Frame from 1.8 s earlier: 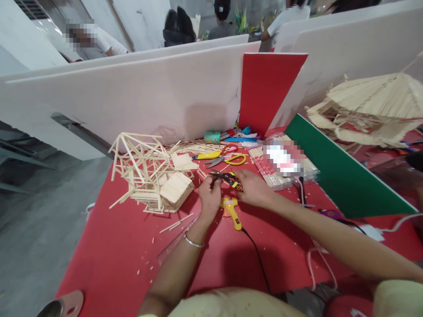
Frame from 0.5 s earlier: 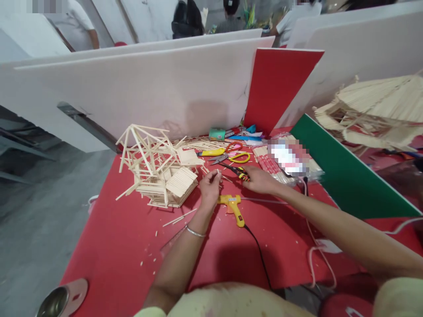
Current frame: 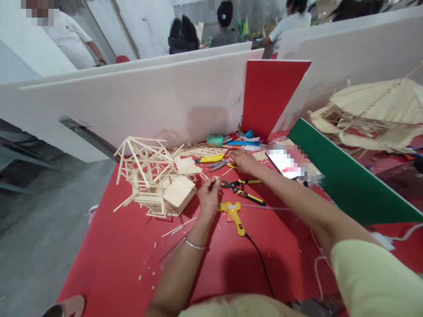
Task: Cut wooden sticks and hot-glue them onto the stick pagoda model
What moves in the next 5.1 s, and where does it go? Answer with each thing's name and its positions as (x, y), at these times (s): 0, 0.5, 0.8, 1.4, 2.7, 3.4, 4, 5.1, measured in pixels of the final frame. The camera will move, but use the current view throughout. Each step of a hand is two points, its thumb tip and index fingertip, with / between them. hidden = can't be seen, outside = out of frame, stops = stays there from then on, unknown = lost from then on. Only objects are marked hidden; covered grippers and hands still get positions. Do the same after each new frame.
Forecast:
scissors with yellow and red handles: (227, 162) (243, 165) (240, 183) (238, 184) (237, 184) (243, 176) stops
short wooden stick: (215, 180) (216, 177) (215, 179) (216, 179) (217, 177) (222, 182) (197, 205) (171, 205)
left hand: (221, 179)/(219, 180) (218, 176)/(218, 175) (221, 178)/(222, 178) (221, 178)/(223, 180) (221, 177)/(223, 180) (225, 179)/(220, 177) (193, 212)/(193, 206) (171, 206)/(172, 210)
right hand: (234, 165)/(230, 157) (239, 169)/(246, 161) (237, 186)/(246, 179) (233, 188)/(244, 185) (232, 187)/(243, 184) (243, 177)/(249, 174) (206, 211)/(204, 209) (180, 211)/(177, 211)

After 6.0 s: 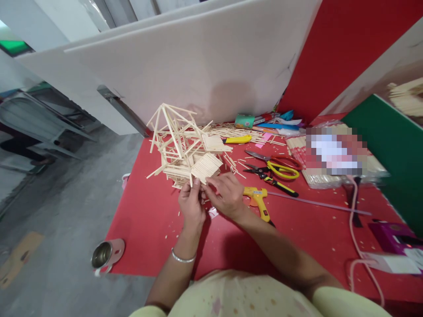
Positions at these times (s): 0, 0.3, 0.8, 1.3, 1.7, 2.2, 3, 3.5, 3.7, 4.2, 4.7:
black and yellow cutters: (268, 177) (268, 177) (268, 177) (268, 177) (268, 177) (269, 174) (276, 165) (264, 167) (262, 167) (260, 164) (260, 158)
scissors with yellow and red handles: (274, 163) (274, 163) (274, 163) (272, 163) (262, 152) stops
short wooden stick: (201, 182) (203, 185) (236, 188) (248, 169) (248, 165) (249, 162) (249, 159) (250, 160) (251, 160) (248, 158) (243, 159)
left hand: (200, 179)/(198, 186) (201, 184)/(202, 190) (239, 188)/(236, 189) (255, 170)/(245, 170) (256, 166)/(245, 167) (256, 164)/(246, 161) (254, 162)/(249, 158) (254, 162)/(254, 171) (252, 162)/(254, 171) (253, 158)/(255, 159) (250, 155)/(247, 155)
right hand: (207, 186)/(205, 182) (210, 191)/(207, 190) (273, 183)/(269, 178) (281, 173)/(276, 162) (274, 155)/(268, 148) (283, 190)/(269, 165) (281, 177)/(282, 165) (272, 180)/(270, 161) (271, 179)/(268, 163) (264, 175)/(263, 169) (262, 169)/(267, 166)

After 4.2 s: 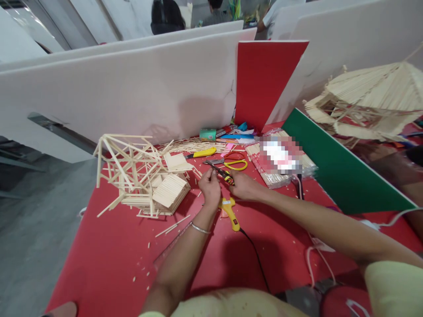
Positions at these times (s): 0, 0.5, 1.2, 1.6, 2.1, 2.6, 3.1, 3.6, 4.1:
black and yellow cutters: (224, 175) (224, 169) (231, 184) stops
short wooden stick: (212, 172) (208, 172) (202, 195) (165, 210) (161, 208) (161, 207) (161, 207) (161, 207) (163, 210)
left hand: (216, 171)/(218, 171) (213, 169)/(212, 168) (201, 194)/(197, 198) (160, 219)/(160, 221) (159, 209)/(161, 213) (159, 206)/(160, 212) (159, 206)/(161, 211) (158, 206)/(161, 212) (161, 211)/(163, 217)
right hand: (229, 185)/(228, 178) (227, 179)/(232, 175) (211, 202)/(208, 200) (173, 215)/(170, 215) (170, 213)/(166, 213) (170, 211)/(167, 209) (170, 211)/(167, 207) (171, 212)/(167, 209) (174, 215)/(169, 214)

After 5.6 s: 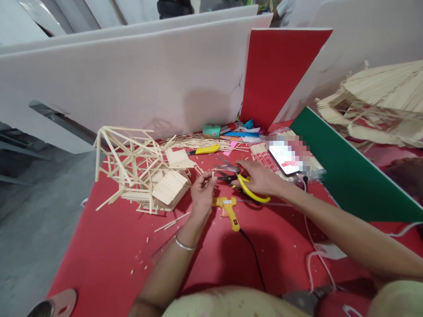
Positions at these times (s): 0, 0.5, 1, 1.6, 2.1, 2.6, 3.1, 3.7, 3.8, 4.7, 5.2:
scissors with yellow and red handles: (243, 179) (236, 186) (238, 175) (240, 167) stops
short wooden stick: (213, 175) (210, 179) (212, 177) (196, 203) (162, 207) (159, 203) (159, 198) (161, 199) (161, 198) (207, 201) (213, 182)
left hand: (217, 178)/(213, 175) (216, 182)/(217, 180) (218, 179)/(214, 177) (195, 202)/(193, 202) (158, 217)/(158, 217) (155, 211)/(151, 201) (155, 206)/(159, 198) (155, 207)/(160, 198) (155, 207)/(160, 198) (208, 201)/(212, 202) (217, 181)/(215, 184)
right hand: (234, 181)/(236, 163) (230, 191)/(229, 176) (232, 177)/(236, 169) (207, 211)/(204, 205) (169, 212)/(166, 211) (166, 208)/(166, 209) (166, 208)/(168, 208) (167, 209)/(167, 204) (167, 209)/(167, 204) (229, 194)/(228, 201) (238, 168)/(241, 155)

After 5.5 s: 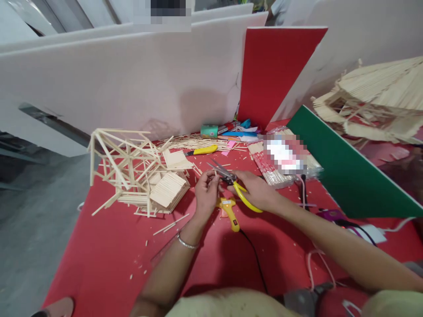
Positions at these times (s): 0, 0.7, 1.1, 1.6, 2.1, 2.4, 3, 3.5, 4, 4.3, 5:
scissors with yellow and red handles: (236, 183) (233, 185) (233, 186) (232, 185) (241, 165) stops
short wooden stick: (216, 174) (212, 178) (213, 177) (209, 176) (215, 185) (200, 198) (159, 211) (159, 205) stops
left hand: (220, 175)/(217, 175) (217, 177)/(218, 178) (217, 178)/(219, 182) (218, 176)/(217, 179) (217, 182)/(214, 183) (201, 197)/(201, 194) (154, 228)/(144, 223) (156, 209)/(157, 202) stops
right hand: (231, 188)/(230, 176) (227, 190)/(227, 177) (226, 192)/(227, 182) (226, 191)/(227, 177) (241, 169)/(244, 159) (213, 208)/(213, 200) (169, 217)/(166, 217) (167, 210)/(165, 214) (167, 211)/(163, 212) (168, 212)/(163, 212) (167, 210)/(164, 205)

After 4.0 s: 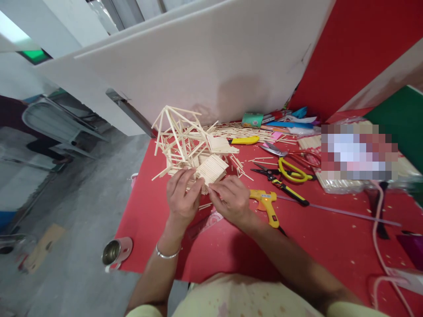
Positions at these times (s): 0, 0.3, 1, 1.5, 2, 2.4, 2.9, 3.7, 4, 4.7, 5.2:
short wooden stick: (204, 181) (205, 181) (205, 181) (204, 181) (236, 210) (237, 206) (217, 201) (205, 191) (203, 189) (200, 185) (199, 181)
yellow hot glue gun: (266, 203) (266, 203) (266, 203) (266, 203) (266, 203) (263, 199) (264, 197) (223, 160) stops
left hand: (200, 185)/(205, 180) (200, 186)/(205, 180) (199, 185)/(203, 180) (199, 185)/(204, 178) (246, 217)/(245, 210) (245, 213)/(240, 212) (223, 210)/(222, 206) (210, 198)/(212, 199) (208, 195)/(210, 196) (206, 192)/(206, 195) (206, 186)/(206, 188)
right hand: (212, 190)/(209, 190) (212, 191)/(209, 190) (212, 188)/(210, 183) (213, 189)/(210, 185) (252, 221)/(255, 224) (272, 216)/(267, 213) (266, 212)/(269, 212) (229, 172)/(236, 160) (229, 170)/(233, 159) (230, 169)/(233, 161) (233, 170)/(236, 159)

